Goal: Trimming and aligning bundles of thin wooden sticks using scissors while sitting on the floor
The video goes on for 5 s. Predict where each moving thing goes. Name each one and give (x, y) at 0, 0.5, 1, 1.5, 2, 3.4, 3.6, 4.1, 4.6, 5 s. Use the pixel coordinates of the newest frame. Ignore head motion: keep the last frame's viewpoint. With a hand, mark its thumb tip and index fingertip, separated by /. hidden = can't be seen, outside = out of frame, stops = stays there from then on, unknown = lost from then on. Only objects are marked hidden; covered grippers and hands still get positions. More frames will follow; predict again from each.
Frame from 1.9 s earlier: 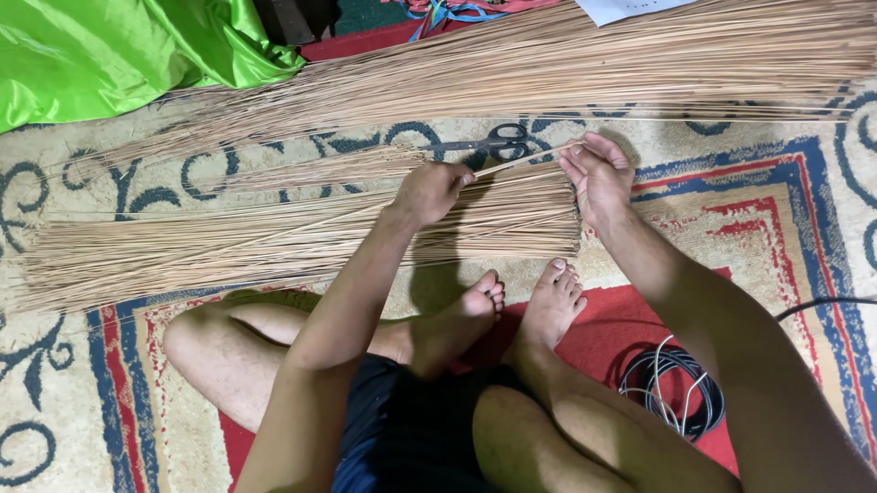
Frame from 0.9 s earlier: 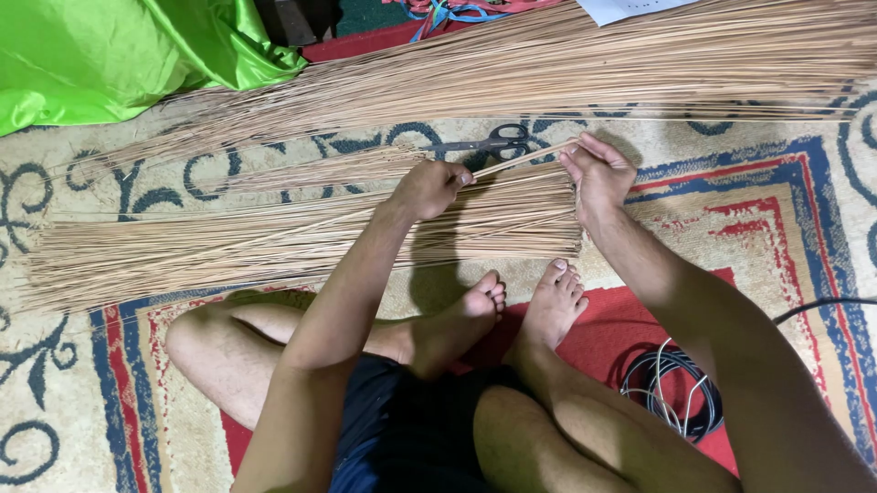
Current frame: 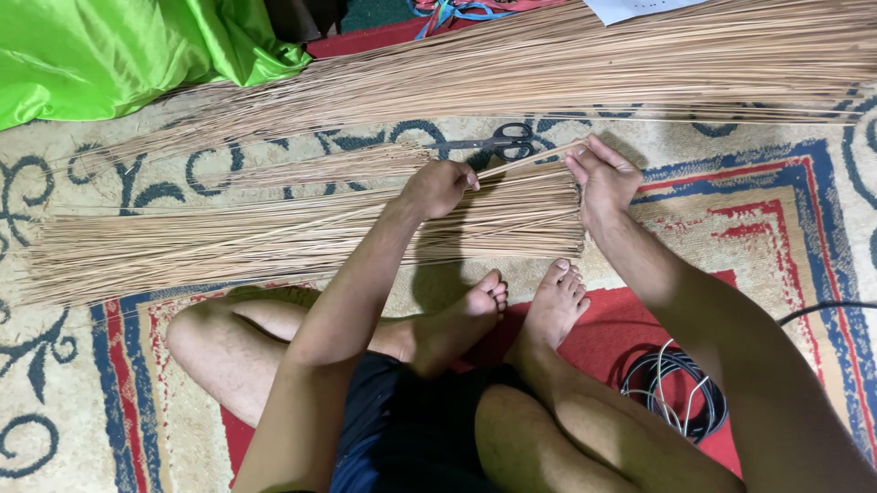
small bunch of thin sticks: (318, 222) (315, 213) (337, 212) (369, 210) (405, 200) (591, 204) (597, 205) (613, 204) (627, 209) (640, 232)
left hand: (475, 179)/(479, 189) (473, 204)/(474, 214) (422, 219)/(429, 217) (437, 218)/(444, 214) (439, 216)/(451, 211) (432, 221)/(441, 217) (436, 216)/(449, 212) (430, 222)/(441, 218) (423, 228)/(433, 222) (427, 222)/(439, 217)
right hand: (573, 150)/(590, 137) (508, 201)/(505, 181) (533, 209)/(529, 205) (493, 211)/(489, 209) (478, 213)/(474, 211) (490, 214)/(488, 213) (486, 210)/(487, 213) (499, 215)/(495, 215) (512, 218)/(509, 217) (461, 222)/(460, 227)

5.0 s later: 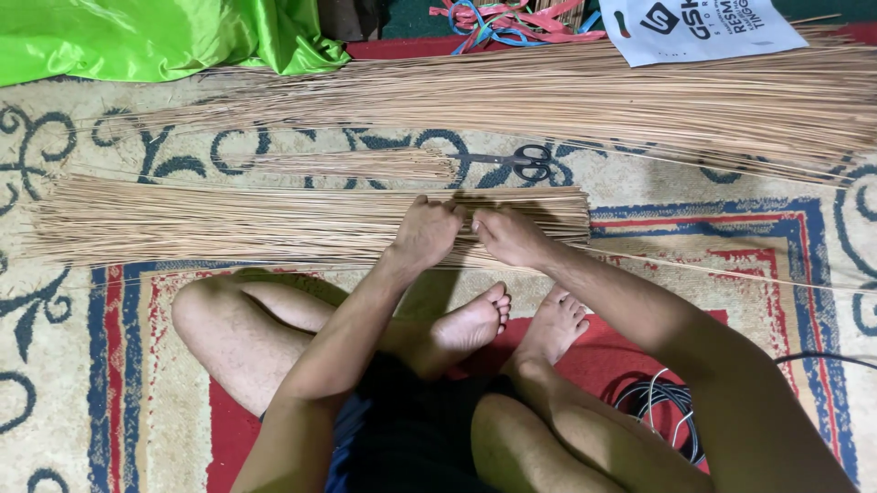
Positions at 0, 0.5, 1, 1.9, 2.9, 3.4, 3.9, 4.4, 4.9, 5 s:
black-handled scissors: (511, 160) (511, 160) (511, 160) (504, 154) (446, 155) (440, 154) (441, 156) (443, 170) (517, 158) (512, 165)
small bunch of thin sticks: (651, 260) (640, 239) (622, 231) (608, 234) (595, 243) (592, 243) (593, 247) (595, 242) (608, 247) (616, 251)
left hand: (446, 227)/(458, 224) (452, 232)/(459, 221) (453, 182)/(443, 167) (439, 186)/(438, 174) (440, 185)/(442, 172) (437, 185)/(438, 172) (438, 188)/(439, 174) (437, 189)/(437, 178) (415, 197)/(414, 185) (415, 198)/(414, 186)
right hand: (480, 231)/(478, 236) (470, 206)/(468, 213) (465, 189)/(461, 201) (531, 182)/(535, 167) (468, 173)/(486, 150) (461, 173)/(478, 146) (458, 172)/(472, 145) (461, 178)/(469, 160) (543, 180)/(545, 167) (544, 175)/(545, 168)

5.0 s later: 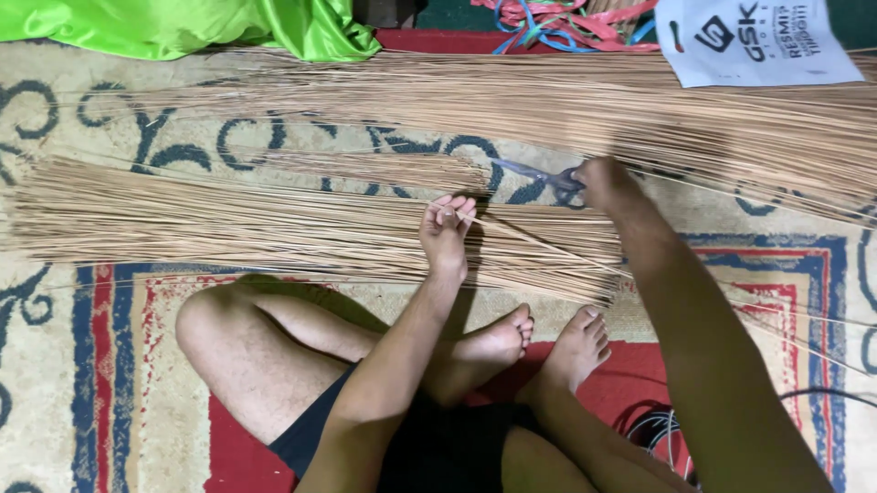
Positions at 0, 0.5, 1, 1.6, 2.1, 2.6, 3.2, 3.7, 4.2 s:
small bunch of thin sticks: (665, 289) (607, 264) (608, 273) (576, 276) (501, 259) (436, 257) hidden hidden hidden
left hand: (447, 210)/(447, 197) (359, 201)/(357, 189) (442, 267)/(455, 250) (458, 272)/(463, 265) (428, 273)/(430, 266) (403, 264)/(410, 257) (419, 264)/(434, 259) (430, 265)/(445, 259) (427, 260)/(442, 253)
right hand: (583, 193)/(583, 185) (502, 239)/(493, 238) (465, 265)/(463, 261) (485, 271)/(490, 271) (511, 269)/(509, 264) (543, 273)/(539, 264) (550, 281)/(542, 266) (560, 274)/(553, 270) (554, 271)/(546, 267)

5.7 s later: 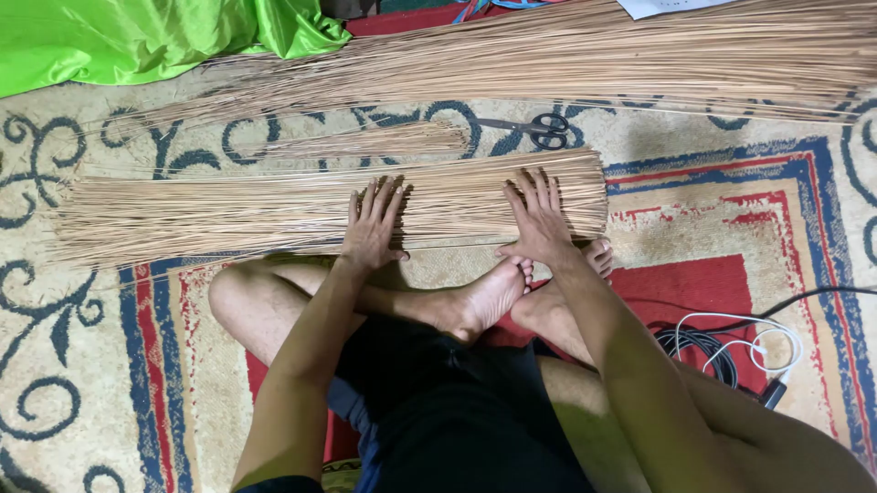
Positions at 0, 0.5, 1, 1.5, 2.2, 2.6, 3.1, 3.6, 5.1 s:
left hand: (406, 260)/(400, 190) (396, 243)/(386, 184) (388, 244)/(386, 189) (392, 245)/(390, 190) (415, 125)/(413, 114) (405, 100)/(407, 97) (405, 96)/(407, 94) (418, 117)/(423, 101) (433, 196)/(435, 197)
right hand: (499, 254)/(504, 185) (503, 240)/(498, 180) (504, 237)/(498, 182) (499, 245)/(497, 187) (469, 133)/(472, 122) (457, 121)/(461, 110) (466, 133)/(470, 122) (460, 121)/(459, 89) (483, 190)/(486, 188)

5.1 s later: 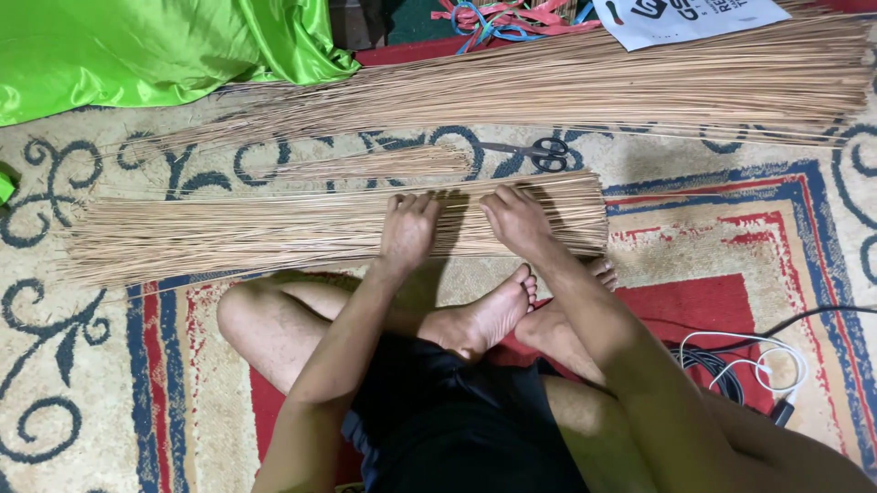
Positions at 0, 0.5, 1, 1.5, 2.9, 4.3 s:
left hand: (434, 215)/(436, 215) (399, 212)/(399, 210) (419, 209)/(419, 209) (451, 214)/(451, 215) (471, 195)/(471, 195) (464, 201)/(460, 206)
right hand: (483, 208)/(486, 207) (514, 205)/(515, 202) (504, 208)/(505, 204) (490, 216)/(490, 212) (590, 196)/(585, 184) (592, 178)/(603, 172)

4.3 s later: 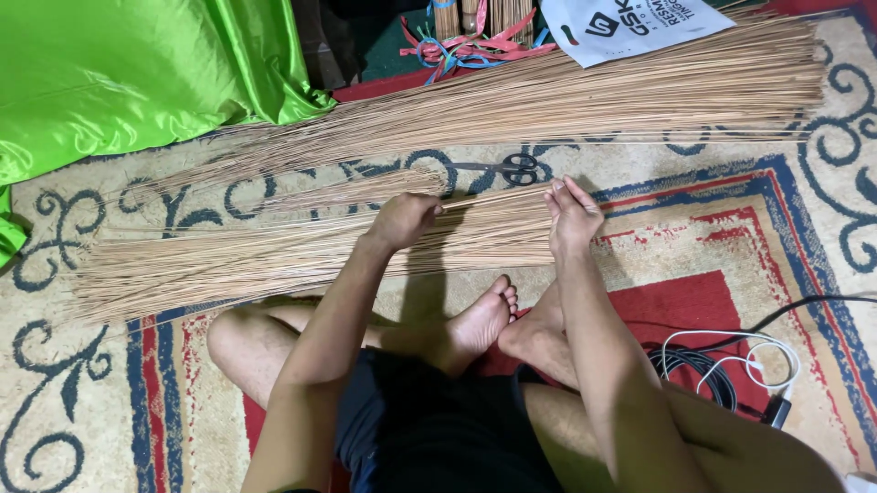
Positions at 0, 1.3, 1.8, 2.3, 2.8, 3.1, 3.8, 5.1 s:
few long thin sticks: (329, 225) (371, 225) (400, 224) (436, 219) (482, 219) (492, 221) (540, 221) (613, 220)
left hand: (437, 214)/(434, 219) (433, 243)/(435, 239) (425, 243)/(427, 239) (413, 241)/(416, 236) (419, 242)/(422, 238) (428, 246)/(436, 239) stops
right hand: (555, 183)/(566, 177) (470, 233)/(465, 232) (477, 232)/(478, 232) (502, 226)/(500, 223) (495, 226)/(492, 226) (476, 234)/(473, 232) (480, 232)/(480, 232) (487, 233)/(484, 234)

